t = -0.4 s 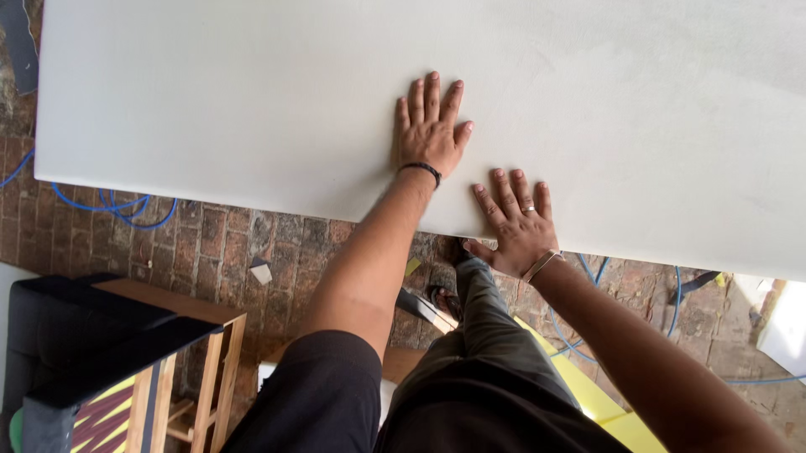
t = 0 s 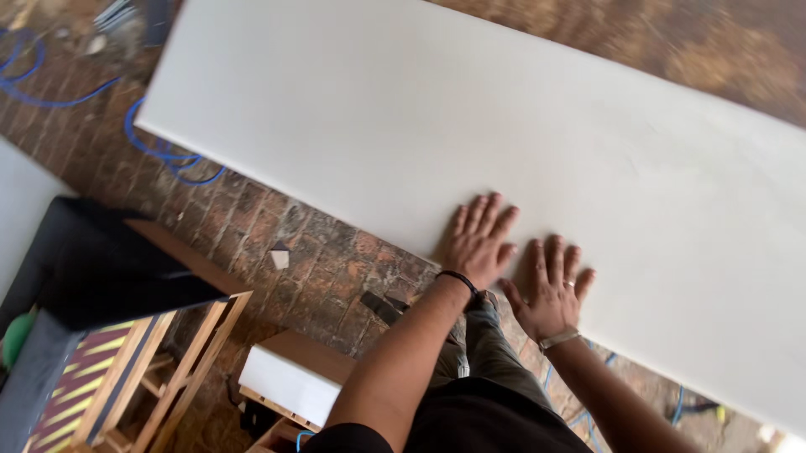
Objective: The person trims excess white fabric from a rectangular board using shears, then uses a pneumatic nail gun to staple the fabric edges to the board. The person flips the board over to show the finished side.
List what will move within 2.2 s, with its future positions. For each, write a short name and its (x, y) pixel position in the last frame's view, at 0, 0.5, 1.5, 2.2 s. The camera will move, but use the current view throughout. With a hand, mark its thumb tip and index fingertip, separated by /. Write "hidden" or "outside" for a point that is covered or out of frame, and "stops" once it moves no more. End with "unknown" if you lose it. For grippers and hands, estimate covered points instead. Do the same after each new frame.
left hand: (519, 242)/(515, 200) (380, 177)/(354, 140) (189, 80)/(173, 50) (234, 15)/outside
right hand: (502, 280)/(540, 238) (397, 225)/(410, 176) (247, 78)/(275, 42) (227, 73)/(262, 56)

